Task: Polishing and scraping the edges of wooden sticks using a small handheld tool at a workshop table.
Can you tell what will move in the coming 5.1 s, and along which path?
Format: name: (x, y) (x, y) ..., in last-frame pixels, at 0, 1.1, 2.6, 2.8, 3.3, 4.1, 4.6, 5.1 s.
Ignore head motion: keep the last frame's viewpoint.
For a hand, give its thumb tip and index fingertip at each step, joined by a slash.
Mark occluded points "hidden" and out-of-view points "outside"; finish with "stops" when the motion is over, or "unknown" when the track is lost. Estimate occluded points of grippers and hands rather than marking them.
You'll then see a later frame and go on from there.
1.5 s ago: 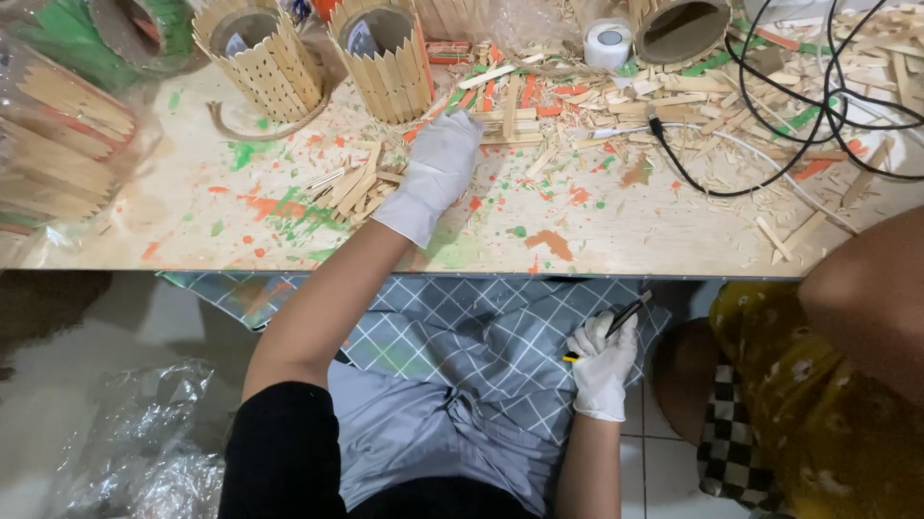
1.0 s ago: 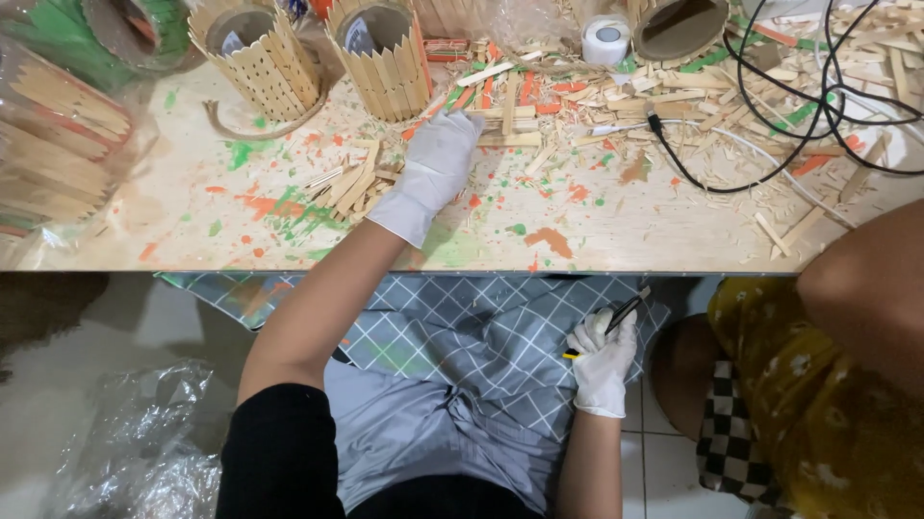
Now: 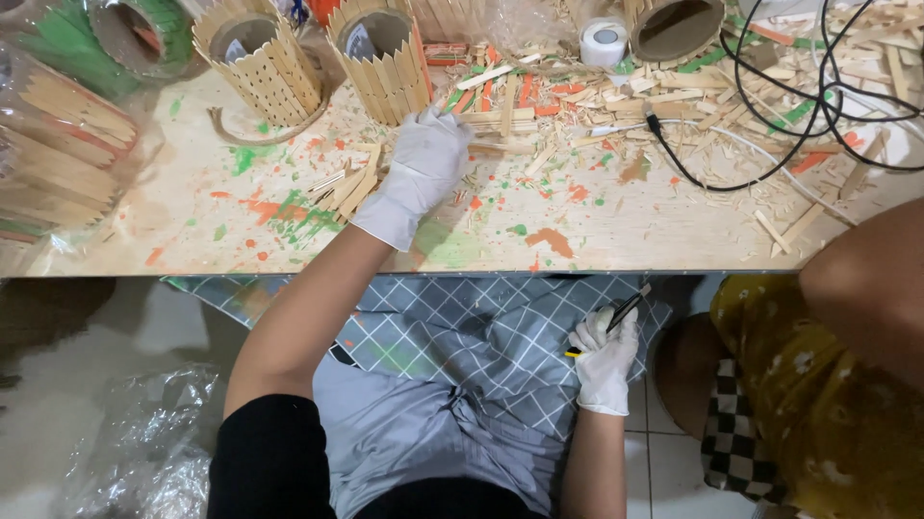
black utility knife: (621, 316) (649, 304) (616, 277) (617, 278) (617, 273) (616, 269) (618, 269) (594, 264)
flat wooden stick: (491, 146) (617, 248) (619, 243) (618, 241) (619, 247) (623, 248) (619, 246) (597, 228)
left hand: (464, 144)/(463, 142) (597, 251)/(594, 249) (597, 239)/(587, 247) (597, 238)/(585, 248) (595, 251)/(605, 241) (590, 256)/(612, 242) (592, 254)/(610, 242) (563, 236)/(560, 237)
right hand: (635, 306)/(601, 330) (641, 330)/(671, 284) (606, 324)/(611, 287) (606, 325)/(610, 288) (606, 326)/(614, 291) (617, 335)/(628, 276) (619, 325)/(630, 282) (602, 312)/(598, 275)

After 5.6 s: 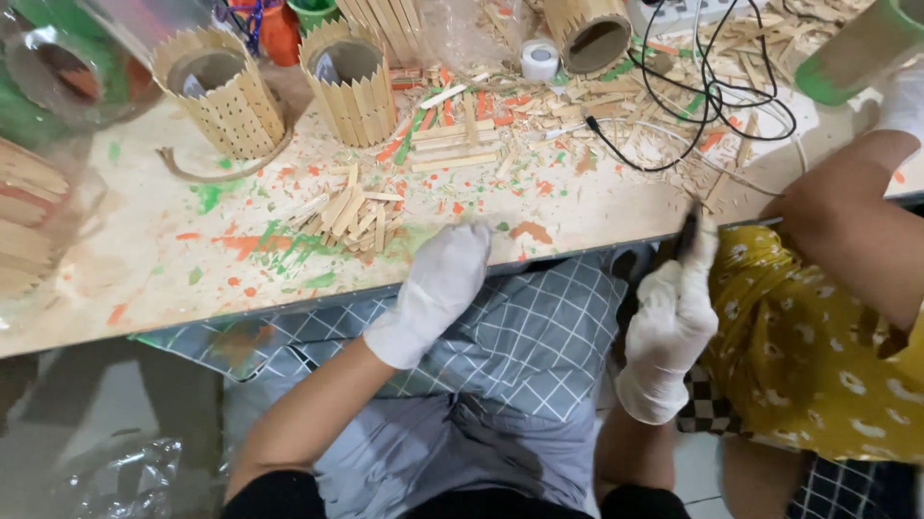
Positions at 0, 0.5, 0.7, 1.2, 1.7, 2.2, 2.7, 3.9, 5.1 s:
black utility knife: (687, 235) (602, 259) (601, 266) (591, 290) (572, 309) (605, 303) (548, 283) (506, 313) (502, 290)
flat wooden stick: (547, 236) (512, 274) (513, 276) (500, 274) (496, 339) (470, 329) (468, 308) (458, 307) (501, 354)
short wooden stick piece: hidden hidden hidden hidden hidden (544, 265) (513, 240) stops
left hand: (481, 240)/(478, 247) (499, 283)/(489, 288) (498, 282)/(486, 289) (485, 277)/(477, 285) (491, 343)/(485, 348) (468, 326)/(478, 334) (463, 321)/(482, 329) (443, 311)/(478, 308) (490, 360)/(504, 364)
right hand: (591, 249)/(604, 210) (548, 269)/(550, 250) (546, 269)/(548, 257) (532, 275)/(541, 269) (525, 313)/(523, 323) (556, 276)/(569, 267) (559, 293)/(534, 261) (507, 316)/(504, 318) (499, 290)/(494, 296)

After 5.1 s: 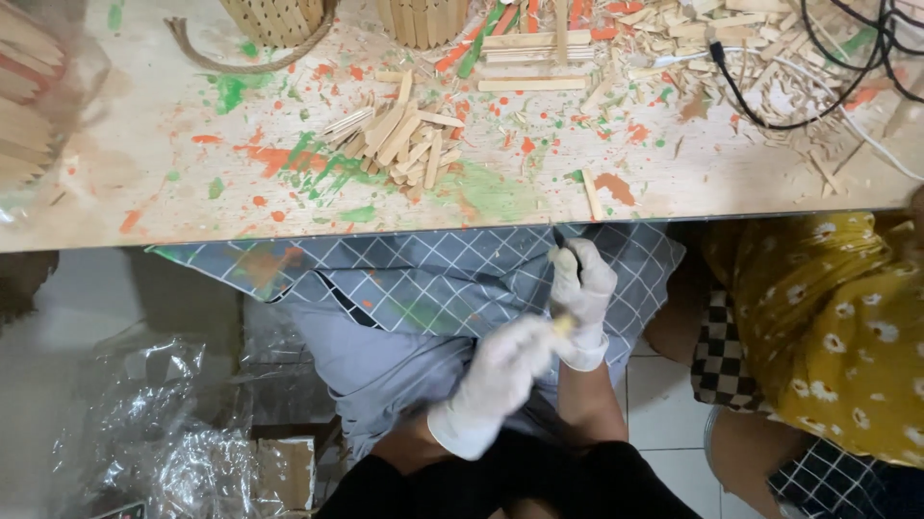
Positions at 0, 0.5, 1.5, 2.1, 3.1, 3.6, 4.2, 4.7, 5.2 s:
black utility knife: (566, 249) (576, 286) (558, 301) (568, 285) (610, 258) (620, 255) (639, 265) (639, 266) (598, 282)
flat wooden stick: (560, 327) (513, 277) (525, 290) (524, 291) hidden hidden hidden hidden hidden
short wooden stick piece: (592, 195) (592, 195) (592, 195) (592, 195) (592, 195) (592, 195) (592, 195) (583, 220) (573, 250)
left hand: (546, 332)/(561, 338) (509, 282)/(522, 277) (520, 300)/(524, 291) (521, 306)/(520, 302) (384, 145)/(388, 128) (401, 111)/(396, 100) (622, 217)/(579, 208) (594, 192)/(567, 189) (560, 261)/(562, 271)
right hand: (563, 249)/(554, 254) (574, 288)/(555, 281) (549, 305)/(554, 294) (564, 293)/(556, 286) (614, 264)/(592, 272) (625, 261)/(603, 265) (646, 269)/(619, 274) (642, 272)/(620, 277) (590, 280)/(587, 277)

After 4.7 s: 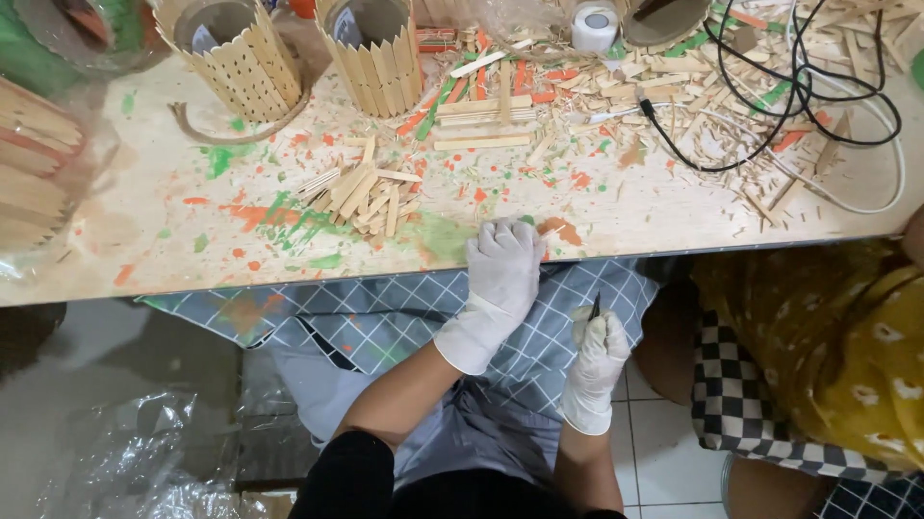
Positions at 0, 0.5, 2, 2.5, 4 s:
black utility knife: (595, 308) (550, 324) (519, 342) (516, 339) (527, 316)
short wooden stick piece: (527, 266) (513, 295) (486, 322) (485, 323) (467, 332)
left hand: (543, 240)/(517, 238) (503, 306)/(504, 315) (478, 327)/(475, 352) (479, 334)/(477, 357) (464, 331)/(465, 368)
right hand: (598, 314)/(579, 320) (541, 323)/(541, 320) (512, 348)/(517, 338) (510, 341)/(517, 336) (521, 320)/(517, 317)

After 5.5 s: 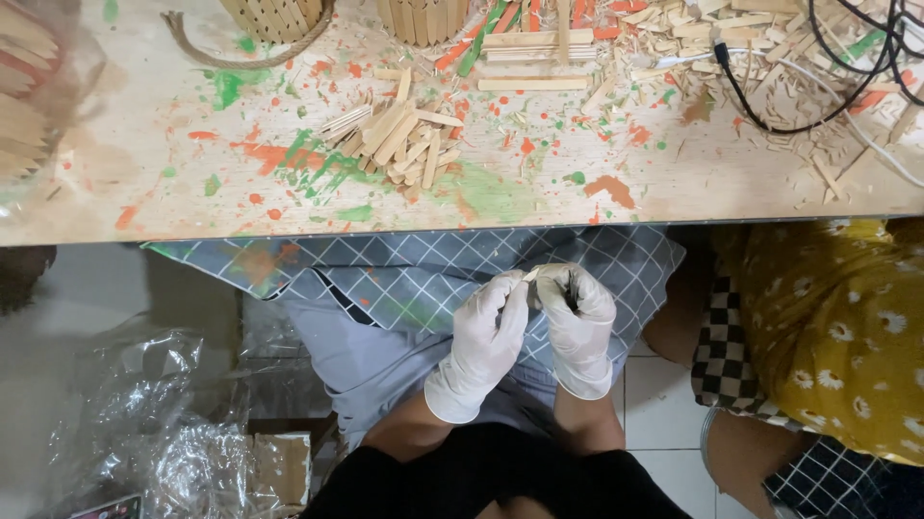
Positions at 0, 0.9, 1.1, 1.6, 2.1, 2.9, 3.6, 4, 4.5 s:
black utility knife: (569, 294) (602, 286) (605, 281) (592, 283) (597, 290) (677, 250) (674, 218) stops
flat wooden stick: (533, 84) (533, 84) (533, 84) (553, 68) (561, 64) (683, 170) (681, 178) stops
left hand: (526, 288)/(523, 284) (398, 117)/(401, 108) (427, 125)/(413, 101) (504, 95)/(516, 90) (498, 72)/(501, 69) (650, 164)/(635, 167) (637, 161)/(623, 156) (645, 164)/(641, 152) (651, 184)/(632, 185)
right hand: (535, 274)/(536, 288) (571, 284)/(583, 291) (576, 281)/(588, 287) (565, 287)/(571, 258) (576, 292)/(570, 271) (665, 277)/(696, 243) (656, 249)/(677, 224) stops

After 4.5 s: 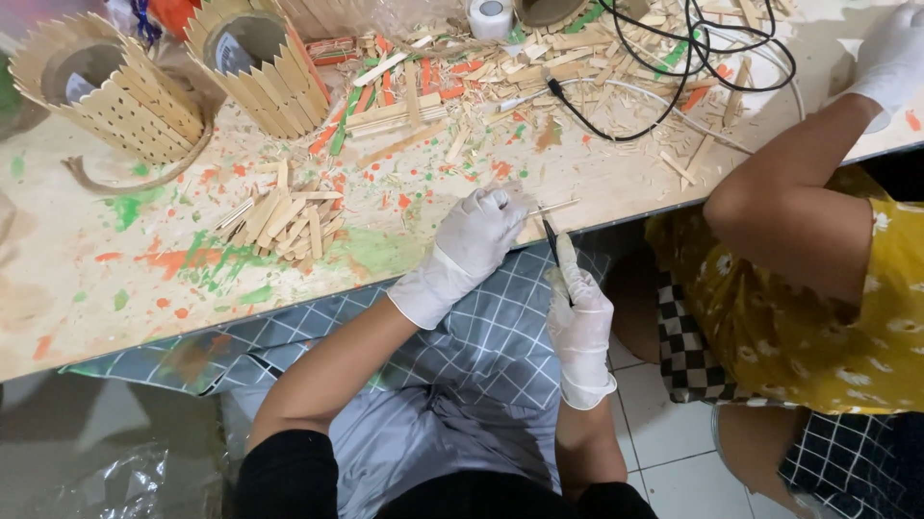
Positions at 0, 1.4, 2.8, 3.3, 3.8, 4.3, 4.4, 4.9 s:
black utility knife: (552, 242) (549, 244) (549, 230) (546, 227) (553, 242) (576, 215) (558, 218) (529, 294)
flat wooden stick: (540, 209) (540, 211) (546, 211) (545, 214) (557, 205) (514, 237) (509, 250) (484, 270)
left hand: (523, 219)/(507, 224) (516, 217)/(517, 212) (526, 229)/(529, 222) (529, 224)/(532, 219) (529, 224)/(523, 225) (486, 260)/(485, 257) (487, 272)/(486, 271) (463, 272)/(460, 273)
right hand: (549, 276)/(556, 250) (549, 283)/(553, 255) (567, 291)/(558, 248) (558, 284)/(560, 265) (563, 283)/(567, 250) (547, 245)/(560, 221) (526, 249)/(540, 231) (504, 281)/(505, 274)

